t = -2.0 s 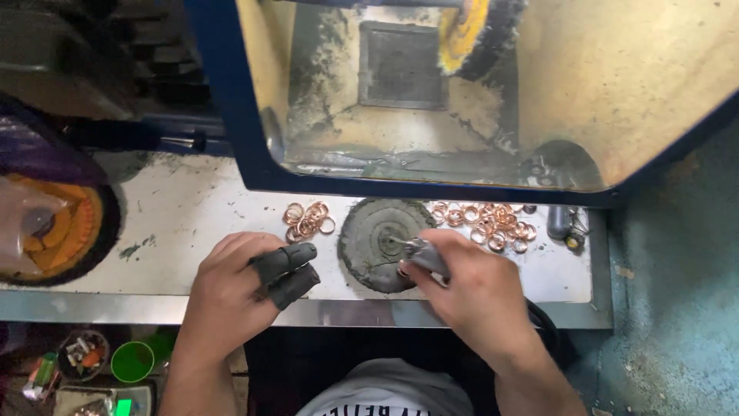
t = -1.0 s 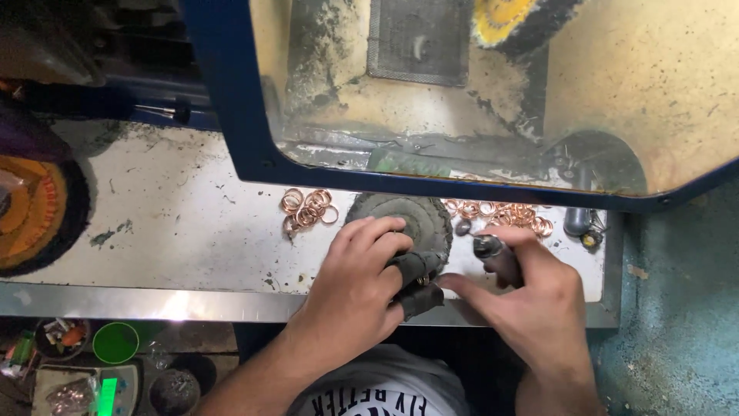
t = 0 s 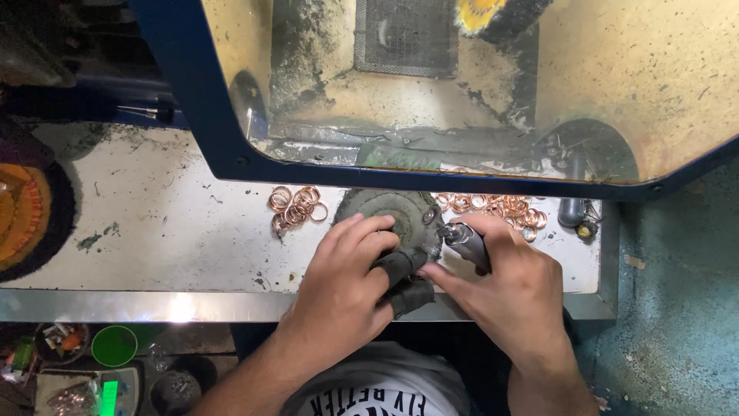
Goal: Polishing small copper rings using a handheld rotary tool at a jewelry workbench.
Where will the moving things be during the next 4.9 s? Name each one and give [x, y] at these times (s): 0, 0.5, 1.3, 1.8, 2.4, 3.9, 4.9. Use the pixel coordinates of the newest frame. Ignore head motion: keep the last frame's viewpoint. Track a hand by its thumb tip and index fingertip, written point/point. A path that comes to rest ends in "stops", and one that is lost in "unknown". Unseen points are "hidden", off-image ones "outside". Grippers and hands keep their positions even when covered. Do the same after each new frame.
gray rotary tool handpiece: [469, 245] [495, 254] [487, 229] [480, 209] [495, 241] [461, 280] [459, 280]
small round polishing bit: [430, 216] [461, 220] hidden hidden [454, 212] hidden hidden
left hand: [406, 282]/[391, 272] [389, 293]/[385, 284] [398, 287]/[386, 271] [383, 291]/[377, 284] [387, 285]/[379, 284] [370, 297]/[369, 290] [374, 292]/[375, 286]
right hand: [427, 270]/[464, 218] [439, 284]/[482, 228] [465, 228]/[497, 204] [457, 208]/[502, 225] [475, 247]/[502, 222] [429, 287]/[454, 262] [428, 288]/[452, 260]

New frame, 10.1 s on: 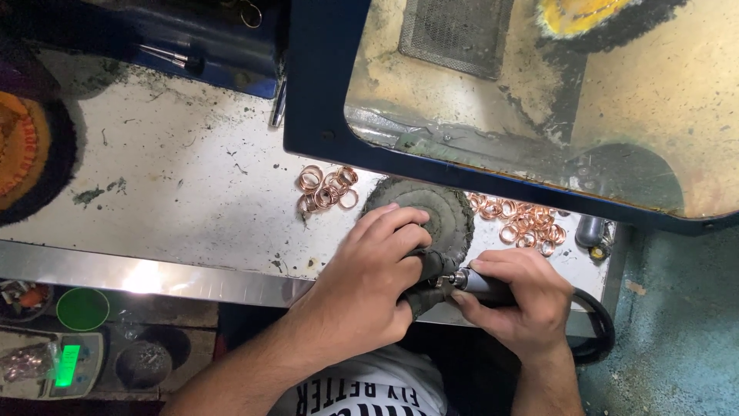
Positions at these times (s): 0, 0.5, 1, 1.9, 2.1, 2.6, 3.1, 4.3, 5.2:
gray rotary tool handpiece: [485, 285] [484, 287] [484, 287] [487, 286] [487, 286] [485, 288] [486, 289] [544, 277] [543, 267]
small copper ring: [441, 281] [440, 282] [441, 283] [442, 282] [442, 283] [442, 284] [442, 282] [446, 276] [325, 210]
left hand: [396, 291]/[410, 282] [397, 294]/[406, 283] [397, 294]/[410, 283] [398, 295]/[407, 285] [398, 296]/[408, 282] [399, 297]/[409, 282] [401, 293]/[410, 283] [433, 296]/[404, 284] [317, 239]/[301, 197]
right hand: [455, 291]/[476, 265] [453, 294]/[478, 268] [453, 293]/[475, 267] [457, 289]/[481, 266] [456, 290]/[480, 267] [453, 292]/[479, 269] [454, 295]/[480, 270] [516, 265]/[551, 254] [514, 259]/[548, 247]

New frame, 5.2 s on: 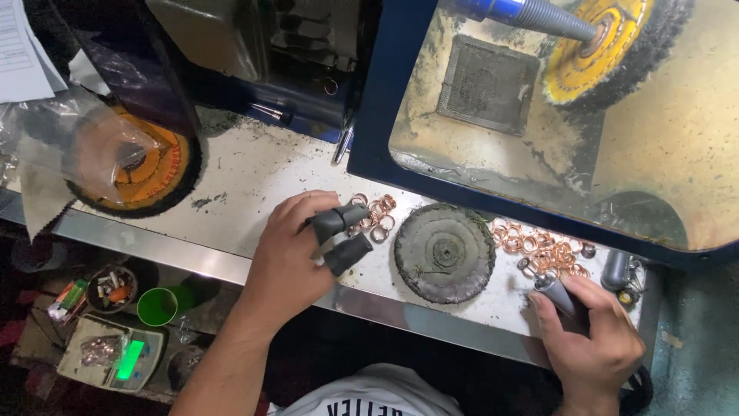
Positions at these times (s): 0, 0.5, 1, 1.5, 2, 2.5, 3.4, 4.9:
gray rotary tool handpiece: [562, 300] [560, 299] [581, 321] [540, 364] [537, 360] [520, 382] [525, 304] [478, 362]
small round polishing bit: [523, 265] [523, 265] [541, 290] [512, 353] [523, 349] [503, 379] [497, 260] [469, 332]
left hand: [358, 248]/[349, 212] [363, 257]/[357, 208] [356, 269]/[345, 241] [487, 330]/[504, 258] [492, 343]/[518, 281] [475, 357]/[494, 312] [442, 284]/[420, 272] [494, 393]/[511, 343]
right hand: [535, 291]/[567, 281] [535, 290]/[567, 281] [551, 312]/[593, 306] [489, 350]/[510, 334] [502, 352]/[510, 351] [481, 370]/[496, 369] [493, 301]/[523, 271] [554, 400]/[539, 338]

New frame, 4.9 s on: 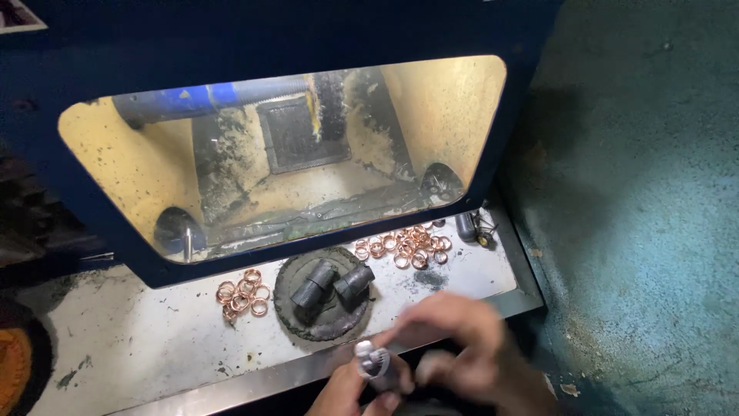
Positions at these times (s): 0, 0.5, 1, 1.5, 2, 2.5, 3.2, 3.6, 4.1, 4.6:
gray rotary tool handpiece: [382, 371] [322, 354] [319, 350] [316, 349] [319, 351] [309, 351] [308, 363] [344, 348] [330, 353] [330, 357]
chuck key with dark handle: [466, 226] [477, 223] [471, 231] [503, 240] [413, 288] [372, 309] [343, 326] [392, 334] [386, 327] [370, 333]
small round polishing bit: [364, 349] [299, 331] [295, 325] [294, 310] [305, 304] [295, 305] [284, 323] [348, 322] [326, 317] [322, 322]
left hand: [399, 391]/[407, 335] [352, 354]/[355, 344] [346, 351]/[352, 337] [293, 334]/[336, 330] [293, 340]/[345, 323] [278, 332]/[322, 315] [284, 337]/[327, 349] [344, 340]/[368, 335] [324, 333]/[350, 339] [322, 333]/[351, 339]
right hand: [411, 376]/[397, 327] [457, 216]/[467, 199] [452, 229]/[461, 205] [504, 231]/[526, 216] [417, 295]/[406, 284] [363, 328]/[362, 300] [328, 337]/[319, 323] [371, 355]/[370, 319] [386, 329]/[388, 313] [377, 350]/[380, 350]

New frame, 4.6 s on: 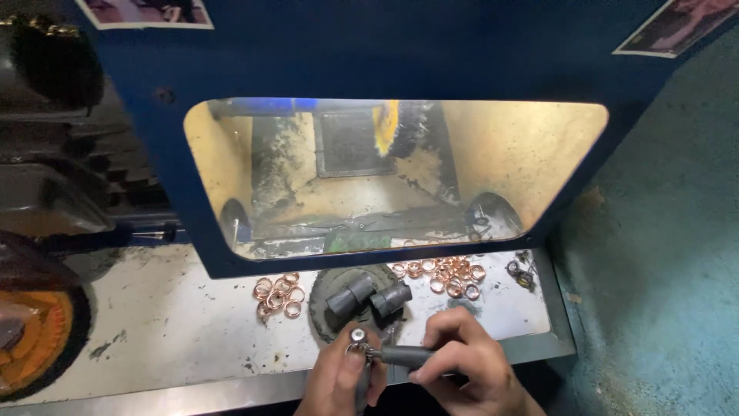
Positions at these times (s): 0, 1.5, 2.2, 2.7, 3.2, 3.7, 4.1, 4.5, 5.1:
gray rotary tool handpiece: [363, 373] [356, 388] [494, 338] [539, 312] [545, 322] [552, 326] [551, 333] [469, 326] [463, 310]
chuck key with dark handle: [410, 356] hidden [528, 256] stops
small round polishing bit: [358, 335] [344, 372] hidden hidden hidden hidden hidden hidden hidden
left hand: [360, 347]/[382, 357] [352, 376]/[385, 381] [269, 286]/[269, 288] [315, 277]/[314, 248] [467, 276]/[465, 280] [497, 250]/[487, 262] [495, 365]/[467, 354] [406, 372]/[414, 363] [415, 357]/[430, 341]
right hand: [417, 375]/[420, 377] [413, 406]/[405, 379] [504, 385]/[497, 328] [520, 343]/[512, 335] [521, 350]/[511, 342] [524, 349]/[517, 340] [521, 357]/[532, 320] [432, 350]/[448, 340] [424, 359]/[440, 334]

